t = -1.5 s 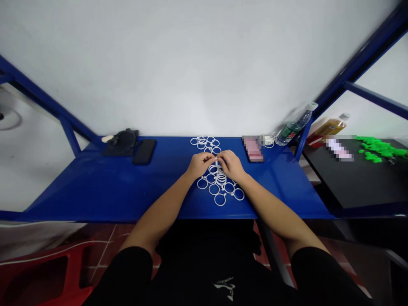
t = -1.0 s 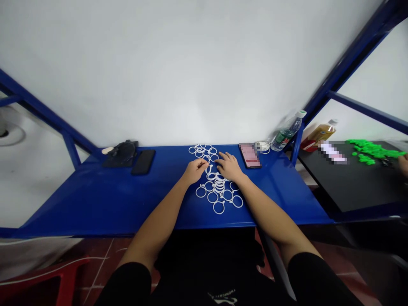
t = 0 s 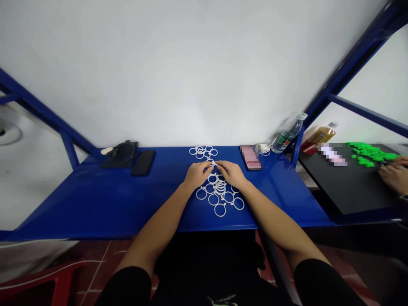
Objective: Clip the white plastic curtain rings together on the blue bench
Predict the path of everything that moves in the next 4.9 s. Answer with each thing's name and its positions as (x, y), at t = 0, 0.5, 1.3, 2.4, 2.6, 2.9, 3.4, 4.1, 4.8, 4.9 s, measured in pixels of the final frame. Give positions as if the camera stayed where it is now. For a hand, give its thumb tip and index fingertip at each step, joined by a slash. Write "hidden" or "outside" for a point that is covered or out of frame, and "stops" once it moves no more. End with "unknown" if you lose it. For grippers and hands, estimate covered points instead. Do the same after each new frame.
white curtain ring: (214, 164) (213, 165) (207, 162) (207, 161) (208, 162) (210, 165) (210, 163) (205, 174) hidden hidden
white curtain ring: (214, 152) (214, 152) (214, 152) (214, 152) (214, 152) (214, 152) (214, 152) (214, 152) (215, 159) (211, 162)
left hand: (212, 168)/(213, 165) (212, 167)/(213, 167) (207, 164)/(207, 166) (208, 165)/(210, 164) (209, 165)/(210, 165) (207, 165)/(209, 167) (206, 164)/(209, 167) (201, 161)/(203, 162) (209, 165)/(210, 164) (209, 165)/(210, 163)
right hand: (218, 166)/(213, 163) (215, 166)/(212, 163) (209, 164)/(207, 162) (211, 164)/(209, 162) (211, 165)/(209, 163) (212, 166)/(210, 165) (211, 165)/(210, 166) (216, 162)/(213, 162) stops

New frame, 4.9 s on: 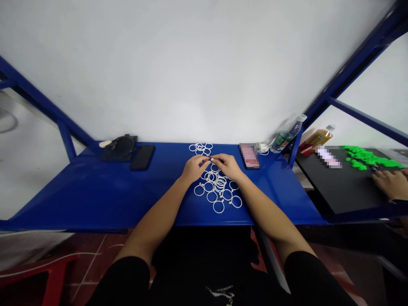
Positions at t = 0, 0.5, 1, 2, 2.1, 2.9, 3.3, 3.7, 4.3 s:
white curtain ring: (211, 159) (212, 163) (216, 168) hidden hidden hidden hidden hidden hidden
white curtain ring: hidden hidden (208, 152) (207, 152) (208, 152) (215, 158) (217, 159) (214, 170) hidden
left hand: (210, 162)/(210, 160) (209, 161)/(210, 163) (212, 167)/(213, 164) (207, 158)/(206, 151) (207, 159)/(207, 154) (215, 163)/(217, 159) (213, 161)/(216, 157) (205, 160)/(207, 154) (205, 155)/(208, 156)
right hand: (214, 160)/(210, 158) (211, 162)/(211, 163) (222, 161)/(226, 164) (215, 164)/(216, 164) (215, 164)/(216, 164) (217, 158)/(213, 156) (220, 155)/(218, 156) (219, 158)/(217, 156) (222, 155)/(221, 157)

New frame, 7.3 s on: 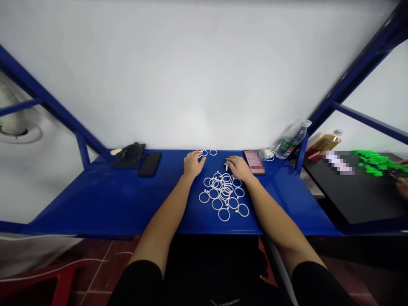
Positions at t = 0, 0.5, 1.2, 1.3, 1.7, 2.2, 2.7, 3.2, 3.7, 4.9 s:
white curtain ring: (213, 152) (211, 152) (212, 151) (211, 150) (211, 158) (224, 160) (221, 163) (219, 166) (218, 167) (214, 178)
white curtain ring: (204, 153) (207, 154) (211, 157) (211, 159) (211, 160) (214, 160) (200, 164) (201, 166) hidden (215, 168)
white curtain ring: hidden hidden hidden hidden hidden (212, 158) (198, 161) (198, 164) (196, 165) (204, 163)
left hand: (205, 157)/(204, 154) (213, 158)/(211, 154) (208, 155)/(213, 152) (208, 157)/(214, 153) (211, 157)/(214, 156) (222, 156)/(219, 155) (202, 157)/(201, 155) (202, 162)/(203, 154) (218, 166)/(218, 168) (202, 160)/(203, 160)
right hand: (228, 162)/(225, 159) (227, 169)/(221, 165) (224, 168)/(220, 166) (224, 168)/(220, 166) (224, 167)/(220, 163) (228, 158)/(224, 157) (221, 162)/(220, 157) (220, 163)/(219, 163) (218, 166)/(218, 166) (216, 171)/(212, 166)

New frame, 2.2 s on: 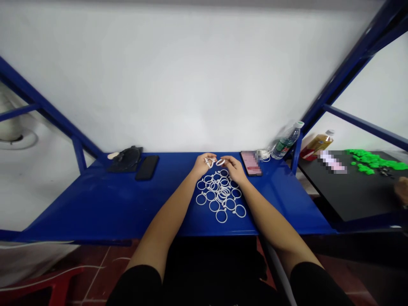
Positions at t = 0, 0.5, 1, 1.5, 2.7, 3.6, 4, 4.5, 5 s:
white curtain ring: (221, 162) (217, 165) (216, 168) (214, 169) (211, 180) hidden hidden hidden hidden
white curtain ring: (210, 162) (197, 166) (198, 169) hidden (211, 170) (213, 167) (211, 171) (211, 171) hidden
white curtain ring: (208, 161) (194, 164) (195, 166) (192, 168) (200, 166) (192, 165) (193, 165) (206, 167) (213, 170)
left hand: (218, 158)/(215, 157) (199, 160)/(198, 157) (199, 165)/(199, 157) (215, 168)/(215, 170) (199, 162)/(200, 163) (214, 169)/(216, 168) (198, 164)/(198, 159) (207, 166)/(208, 164) (213, 166)/(213, 168)
right hand: (224, 160)/(221, 159) (217, 164)/(217, 159) (216, 165)/(216, 165) (214, 168)/(215, 168) (212, 173)/(209, 168) (214, 167)/(214, 169) stops

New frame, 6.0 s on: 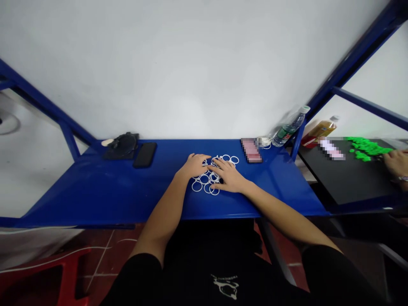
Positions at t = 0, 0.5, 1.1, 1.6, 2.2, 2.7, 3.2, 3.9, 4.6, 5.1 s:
white curtain ring: hidden hidden hidden hidden (220, 156) (220, 160) (216, 157) (209, 144) stops
left hand: (211, 165)/(212, 158) (218, 166)/(218, 159) (219, 168)/(217, 166) (221, 170)/(219, 165) (219, 161)/(222, 155) (219, 159)/(219, 159) (218, 157)/(216, 160) (211, 158)/(210, 152) (220, 162)/(221, 165) (222, 161)/(223, 165)
right hand: (211, 188)/(208, 165) (217, 165)/(215, 157) (225, 158)/(221, 155) (221, 161)/(222, 162) (222, 156)/(220, 156) (223, 160)/(220, 158) (224, 157)/(220, 153) (226, 163)/(224, 163) (225, 156)/(222, 154) (230, 155)/(224, 154)

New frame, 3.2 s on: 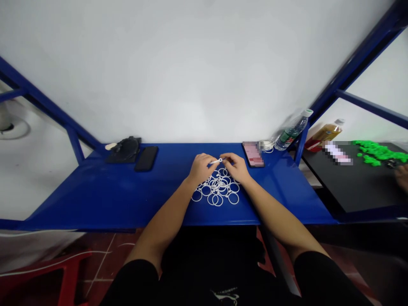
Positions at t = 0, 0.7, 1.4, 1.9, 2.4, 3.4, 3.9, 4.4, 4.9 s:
white curtain ring: (217, 162) (210, 148) stops
white curtain ring: hidden hidden (223, 164) (225, 164) (202, 148) (202, 145) stops
white curtain ring: hidden hidden hidden hidden (225, 173) (220, 165) (221, 165) (216, 161) (195, 153)
left hand: (219, 162)/(217, 164) (212, 162)/(211, 156) (221, 167)/(222, 170) (223, 166)/(224, 170) (206, 157)/(205, 151) (219, 164)/(221, 165) (220, 166)/(222, 168) (217, 162)/(218, 163) (203, 157)/(201, 151)
right hand: (225, 161)/(221, 157) (227, 168)/(226, 167) (226, 161)/(222, 158) (231, 160)/(225, 159) (221, 171)/(218, 172) (222, 164)/(218, 161) (222, 167)/(219, 165) (228, 160)/(224, 157) (239, 169)/(229, 168)

